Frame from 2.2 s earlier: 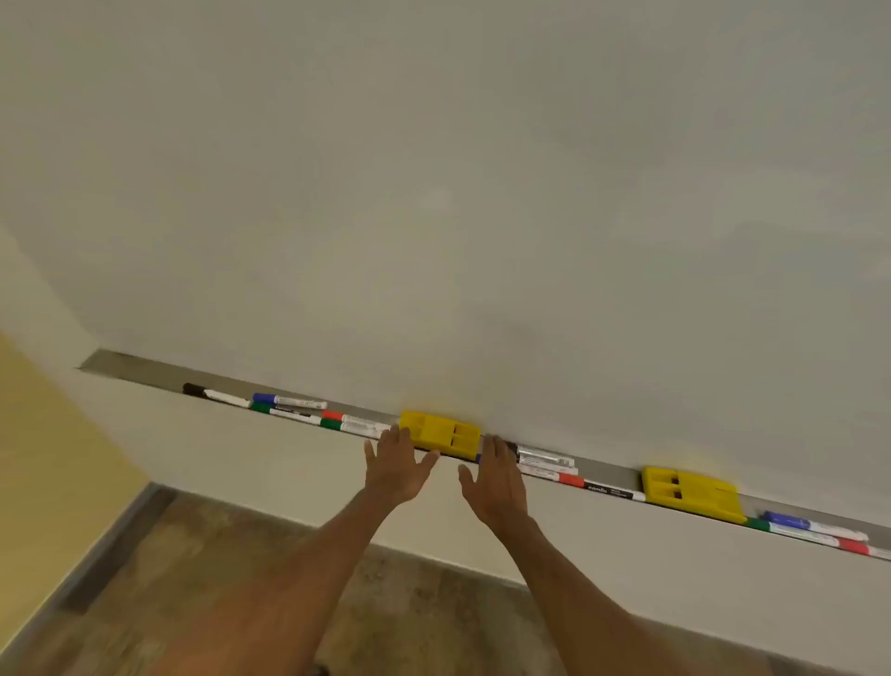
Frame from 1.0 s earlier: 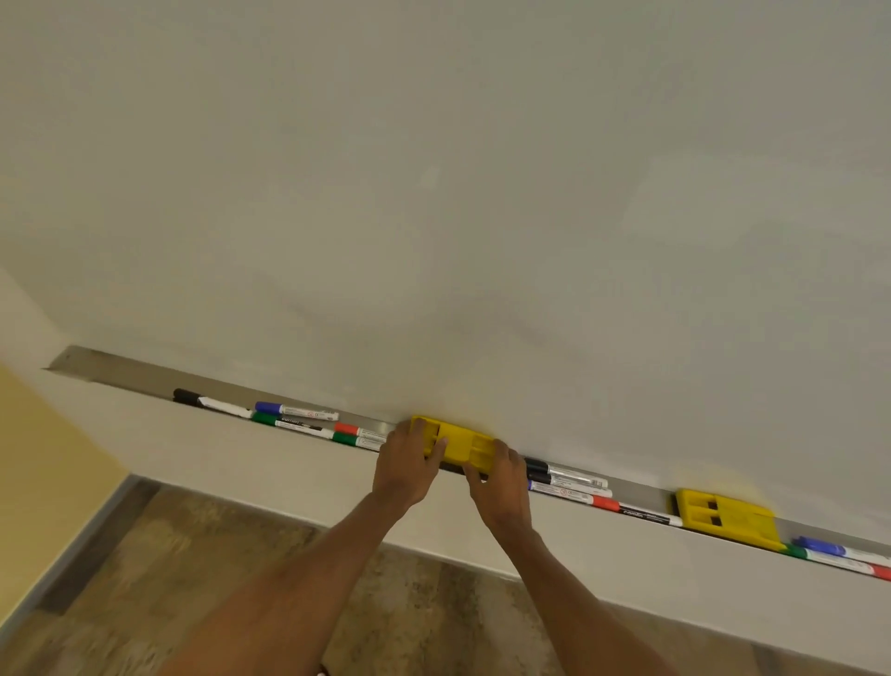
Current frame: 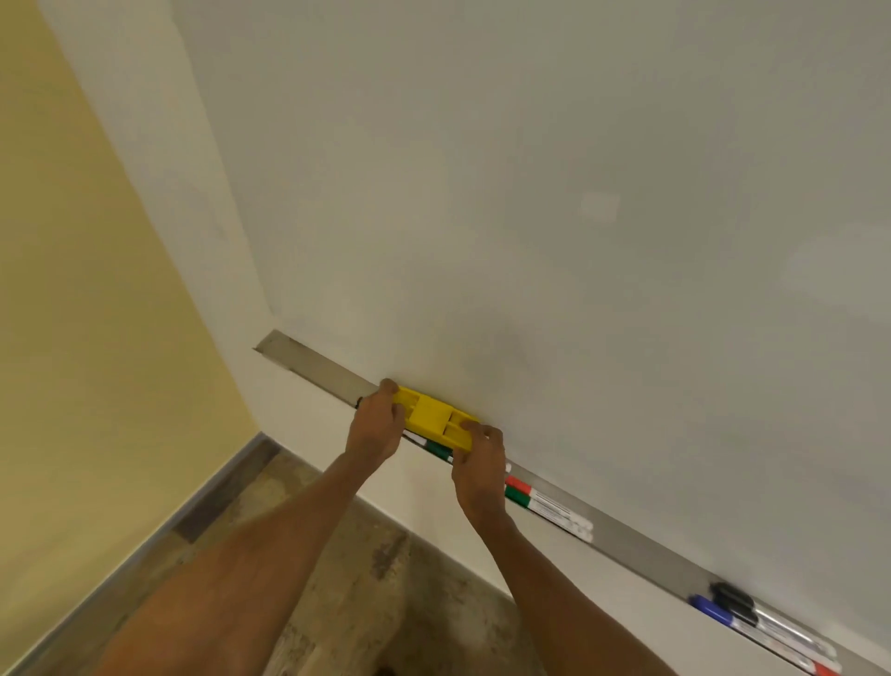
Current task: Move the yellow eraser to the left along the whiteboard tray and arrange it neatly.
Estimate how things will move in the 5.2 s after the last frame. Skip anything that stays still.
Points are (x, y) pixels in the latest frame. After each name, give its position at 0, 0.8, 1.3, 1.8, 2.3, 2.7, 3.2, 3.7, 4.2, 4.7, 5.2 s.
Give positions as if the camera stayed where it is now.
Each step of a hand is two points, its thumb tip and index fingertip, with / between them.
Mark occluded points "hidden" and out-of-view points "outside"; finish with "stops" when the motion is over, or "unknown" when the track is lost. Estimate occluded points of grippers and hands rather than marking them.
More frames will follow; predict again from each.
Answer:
yellow eraser: (433, 417) (326, 368) (338, 374) (347, 377) (339, 372) (331, 371) stops
left hand: (393, 400)/(394, 393) (287, 354)/(293, 340) (303, 358)/(307, 344) (322, 364)/(315, 349) (312, 360)/(306, 353) (334, 365)/(320, 344) (403, 417)/(386, 392) (520, 495)/(497, 454) (693, 595)/(639, 526) outside/(845, 643) outside
right hand: (460, 449)/(463, 424) (339, 403)/(345, 375) (347, 400)/(359, 379) (350, 397)/(363, 387) (347, 397)/(356, 389) (358, 401)/(364, 388) (410, 436)/(419, 415) (519, 516)/(529, 489) (717, 613)/(692, 590) outside outside

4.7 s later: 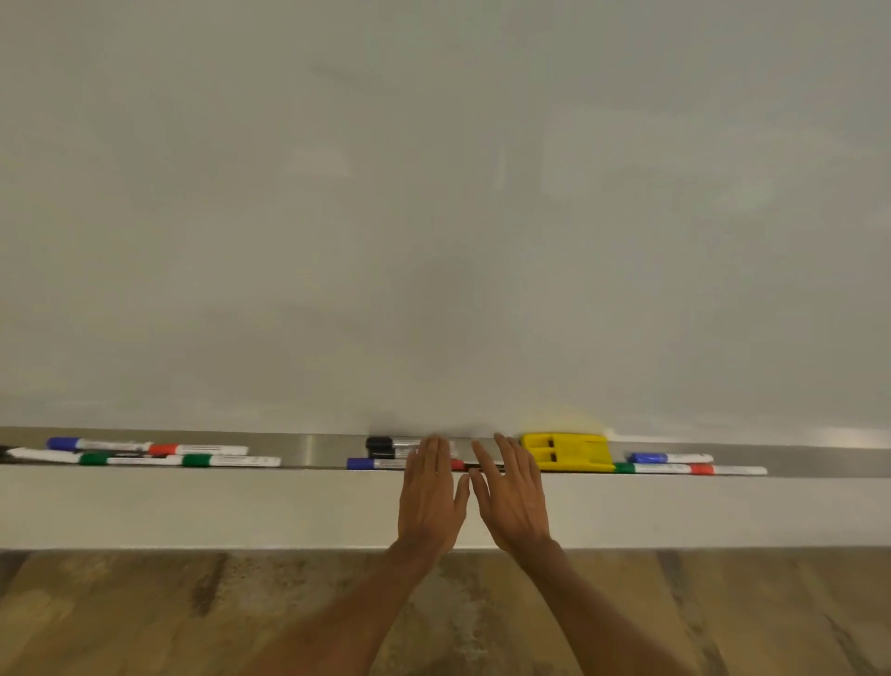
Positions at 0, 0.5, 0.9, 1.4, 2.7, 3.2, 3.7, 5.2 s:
yellow eraser: (568, 452) (562, 451) (562, 449) (540, 441) (200, 436) (84, 428) (9, 433) (50, 437)
black marker: (38, 454) (38, 454) (38, 454) (38, 454) (38, 454) hidden hidden (104, 457)
blue marker: (97, 445) (97, 445) (97, 445) (97, 445) (97, 445) hidden hidden (243, 450)
green marker: (131, 460) (131, 460) (131, 460) (131, 460) (131, 460) (131, 460) (131, 460) (237, 461)
left hand: (466, 471)/(440, 436) (547, 464)/(523, 435) (550, 459)/(528, 434) (519, 443)/(505, 426) (170, 460)/(147, 415) (33, 451)/(36, 407) outside outside
right hand: (478, 469)/(480, 453) (574, 449)/(585, 437) (579, 443)/(582, 439) (557, 436)/(562, 425) (182, 442)/(198, 420) (63, 443)/(75, 416) (32, 464)/(31, 429) (124, 477)/(136, 453)

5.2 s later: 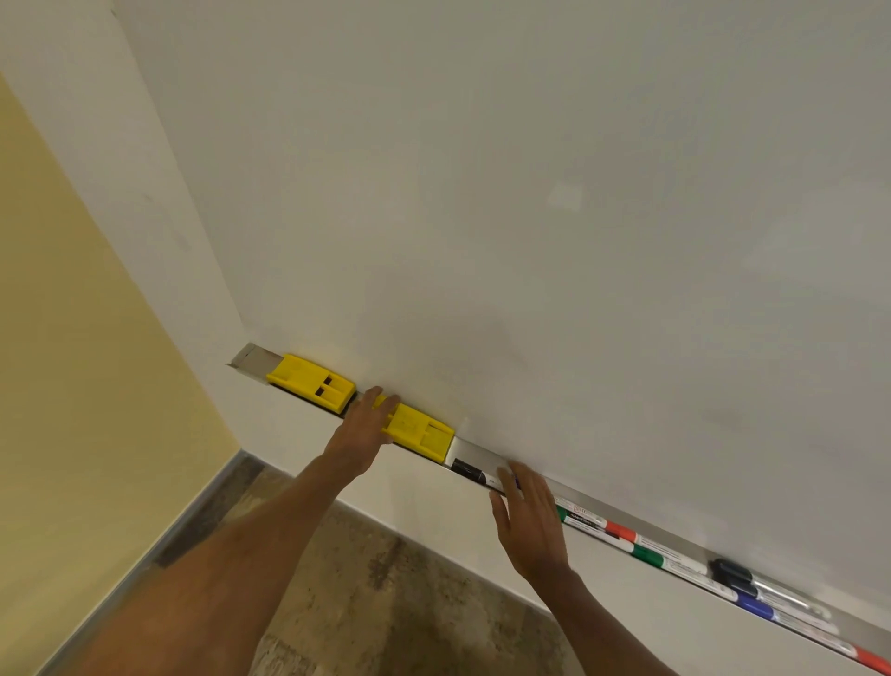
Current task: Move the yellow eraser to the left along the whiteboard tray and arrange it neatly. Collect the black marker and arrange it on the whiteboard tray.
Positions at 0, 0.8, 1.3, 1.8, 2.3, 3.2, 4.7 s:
yellow eraser: (414, 428) (413, 429) (392, 419) (389, 418) stops
black marker: (476, 475) (506, 488) (506, 488) (506, 488) (486, 480) (486, 482) (634, 524)
left hand: (388, 435)/(395, 395) (369, 429)/(390, 389) (373, 429)/(385, 391) (372, 431)/(381, 392) (402, 448)/(418, 414) (464, 473)/(456, 451) (600, 494)/(599, 493)
right hand: (494, 503)/(499, 481) (428, 452)/(429, 433) (416, 453)/(413, 437) (411, 453)/(409, 435) (460, 464)/(455, 440) (484, 480)/(469, 469) (669, 547)/(655, 519)

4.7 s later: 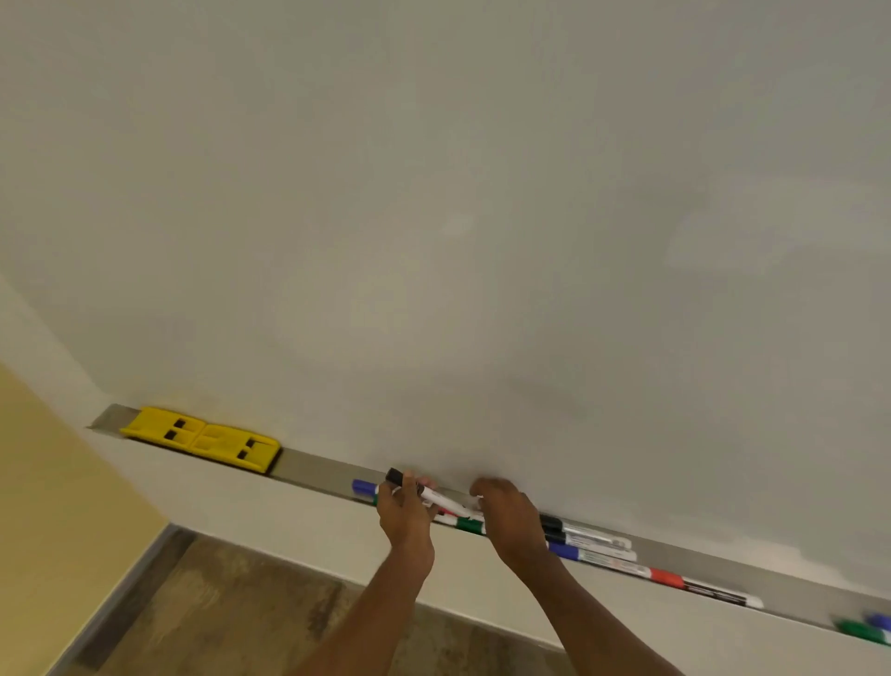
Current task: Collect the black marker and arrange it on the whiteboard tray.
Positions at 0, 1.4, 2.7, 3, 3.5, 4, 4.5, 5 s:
black marker: (427, 493) (556, 555) (624, 562) (623, 557) (578, 543) (525, 538) (563, 551) (586, 556)
black marker: (586, 532) (581, 533) (637, 537) (621, 539) (572, 526) (519, 521) (558, 536) (584, 544)
black marker: (589, 545) (589, 545) (589, 545) (589, 545) (595, 546) (600, 547) (618, 533) (588, 529)
left hand: (409, 475)/(412, 474) (546, 535)/(534, 528) (618, 552)/(605, 543) (620, 542)/(605, 537) (571, 527)/(555, 517) (518, 524)/(508, 521) (559, 537)/(546, 530) (591, 542)/(572, 526)
right hand: (482, 511)/(471, 489) (622, 558)/(607, 537) (689, 569)/(680, 549) (677, 564)/(662, 551) (641, 548)/(624, 533) (631, 554)/(617, 543) (665, 570)/(645, 541) (625, 550)/(605, 539)

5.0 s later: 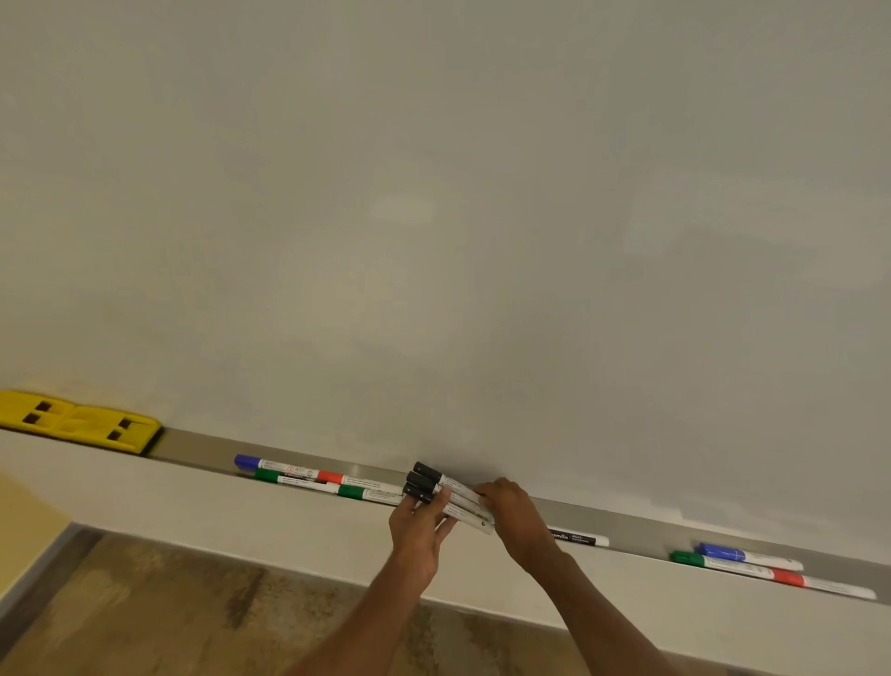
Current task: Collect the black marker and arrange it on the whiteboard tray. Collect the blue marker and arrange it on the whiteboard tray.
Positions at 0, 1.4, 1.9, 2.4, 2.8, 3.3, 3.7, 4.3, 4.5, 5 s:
black marker: (447, 509) (246, 465) (205, 459) (197, 459) (193, 459) (193, 461) (184, 459) stops
black marker: (450, 499) (246, 454) (205, 449) (201, 452) (196, 450) (197, 452) (188, 449) stops
black marker: (451, 485) (223, 440) (182, 434) (184, 440) (187, 439) stops
blue marker: (276, 467) (276, 467) (276, 467) (276, 467) (276, 467) (276, 467) (276, 467) (266, 459) (270, 458) (272, 445)
left hand: (452, 496)/(441, 484) (233, 449)/(233, 448) (134, 427)/(133, 417) (174, 462)/(186, 424) (168, 461)/(178, 421) (171, 458)/(180, 423) (177, 455)/(183, 423) (220, 450)/(226, 432) (222, 448)/(228, 436) (272, 443)/(274, 446)
right hand: (486, 502)/(471, 494) (266, 450)/(265, 442) (220, 444)/(221, 437) (211, 447)/(220, 441) (204, 457)/(219, 440) (213, 465)/(220, 442) (214, 449)/(217, 438) (278, 473)/(281, 458) (281, 477)/(285, 457) (296, 457)/(294, 448)

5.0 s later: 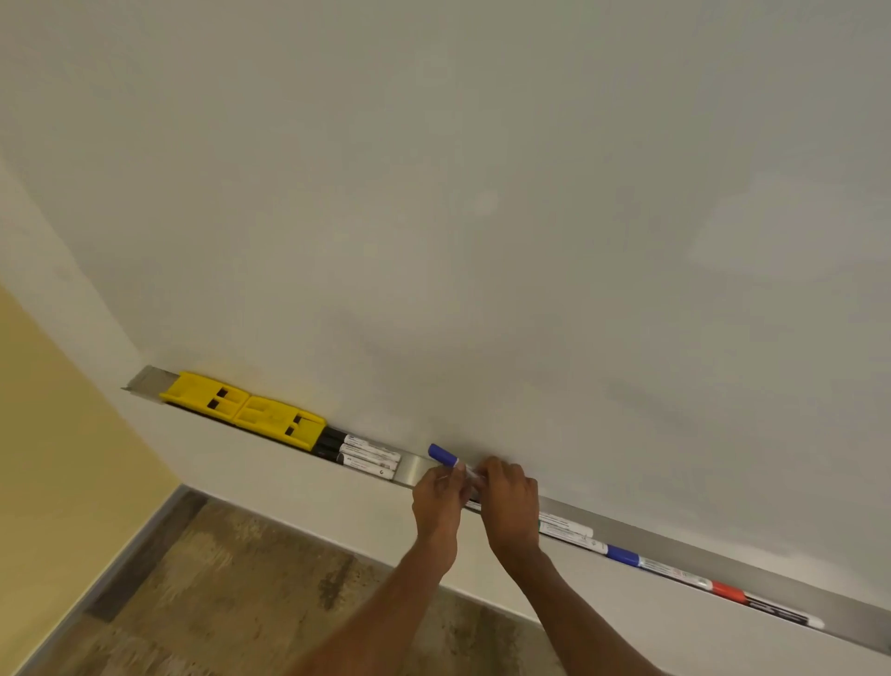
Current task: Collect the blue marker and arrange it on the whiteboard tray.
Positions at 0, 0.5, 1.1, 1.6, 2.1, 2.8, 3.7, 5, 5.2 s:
blue marker: (462, 467) (500, 496) (568, 531) (571, 541) (628, 542) (692, 563) (722, 579) (718, 570) (690, 551)
blue marker: (660, 569) (660, 569) (651, 565) (650, 553) (651, 535) (715, 560) (748, 577) (743, 568) (711, 548)
blue marker: hidden outside outside outside outside outside outside (734, 546) (703, 537)
left hand: (461, 464)/(462, 467) (520, 493)/(521, 490) (594, 529)/(579, 523) (604, 539)/(585, 529) (664, 541)/(646, 531) (734, 564)/(714, 556) (767, 580)/(749, 573) (781, 586)/(762, 567) (749, 567)/(730, 551)
right hand: (482, 481)/(478, 471) (549, 504)/(540, 493) (669, 569)/(652, 562) (669, 559)/(658, 554) (672, 539)/(656, 532) (799, 582)/(778, 566) outside (766, 556)/(755, 542) (742, 549)/(726, 538)

